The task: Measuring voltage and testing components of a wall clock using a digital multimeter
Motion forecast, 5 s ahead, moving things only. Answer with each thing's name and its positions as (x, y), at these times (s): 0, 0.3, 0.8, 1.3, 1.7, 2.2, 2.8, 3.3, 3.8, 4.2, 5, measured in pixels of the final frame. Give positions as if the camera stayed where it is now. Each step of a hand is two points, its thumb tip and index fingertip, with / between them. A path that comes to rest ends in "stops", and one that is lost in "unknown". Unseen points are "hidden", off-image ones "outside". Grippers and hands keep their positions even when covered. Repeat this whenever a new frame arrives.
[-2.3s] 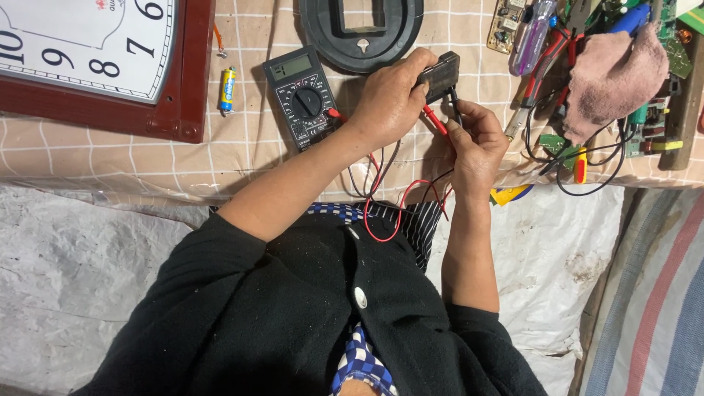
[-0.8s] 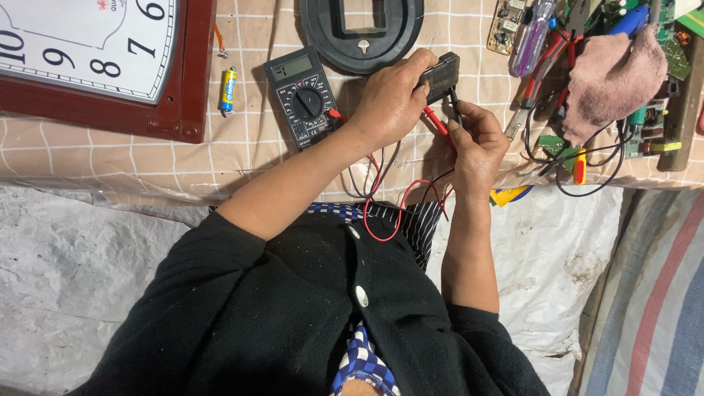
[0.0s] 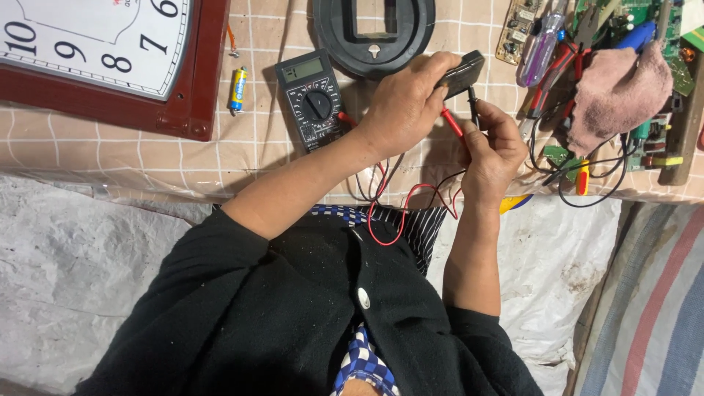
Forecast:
black square clock movement: (462, 74) (469, 55) (417, 15) outside outside stops
red and black multimeter probes: (459, 122) (457, 116) (392, 32) (368, 10) stops
left hand: (440, 90)/(455, 63) (444, 73)/(465, 39) outside/(366, 6) outside outside outside outside outside outside outside outside
right hand: (464, 121)/(479, 104) (464, 111)/(479, 94) (408, 39)/(422, 14) (380, 23)/outside (373, 30)/outside (375, 32)/(389, 5) stops

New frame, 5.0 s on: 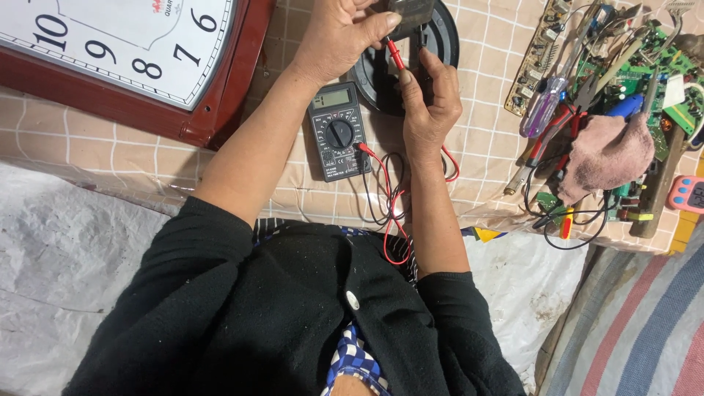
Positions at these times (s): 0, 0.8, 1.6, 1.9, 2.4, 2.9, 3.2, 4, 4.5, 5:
left hand: (397, 17)/outside (401, 26)/(417, 1) (403, 30)/(417, 1) (401, 36)/(422, 5) (404, 34)/(420, 3) (392, 7)/(396, 0) (388, 1)/outside (396, 13)/(399, 7) (398, 19)/(404, 4) (400, 21)/outside

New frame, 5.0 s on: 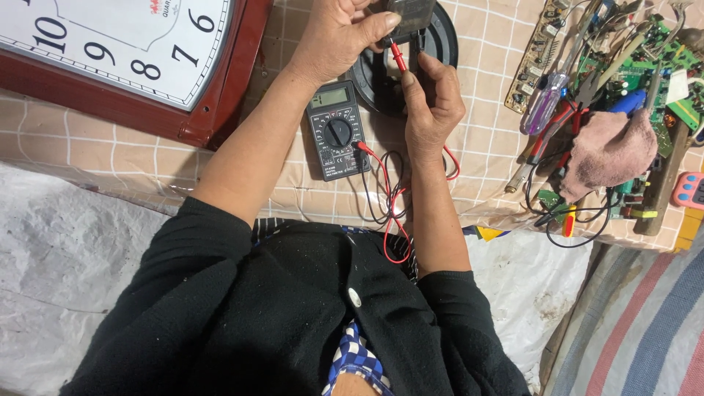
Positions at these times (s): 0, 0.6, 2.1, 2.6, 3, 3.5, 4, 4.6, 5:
left hand: (397, 18)/outside (394, 20)/(396, 14) (395, 24)/(400, 7) (395, 22)/(397, 10) (393, 18)/(396, 21) (394, 19)/(401, 11) (396, 20)/(405, 20) (398, 20)/(394, 29) (396, 20)/(394, 27)

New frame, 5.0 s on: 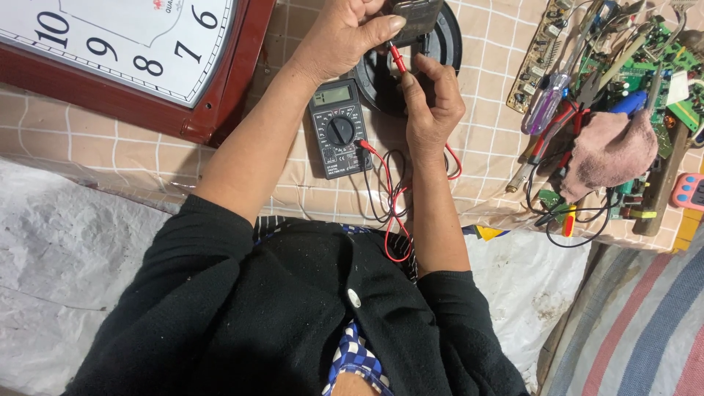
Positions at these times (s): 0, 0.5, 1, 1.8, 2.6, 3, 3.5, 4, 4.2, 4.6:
red and black multimeter probes: (403, 59) (404, 58) (423, 65) (410, 70) (407, 69) (407, 69) (405, 68) (403, 61) stops
left hand: (401, 19)/(399, 26) (403, 17)/(390, 31) (400, 8)/(410, 5) (408, 20)/(419, 7) (409, 22)/outside (407, 21)/outside (405, 19)/(408, 12) (398, 12)/(385, 24) (399, 11)/(385, 25) (399, 12)/(396, 16)
right hand: (409, 75)/(420, 58) (413, 73)/(424, 56) (429, 83)/(446, 61) (418, 87)/(442, 61) (416, 83)/(437, 62) (415, 82)/(433, 62) (411, 81)/(431, 60) (410, 76)/(429, 51) stops

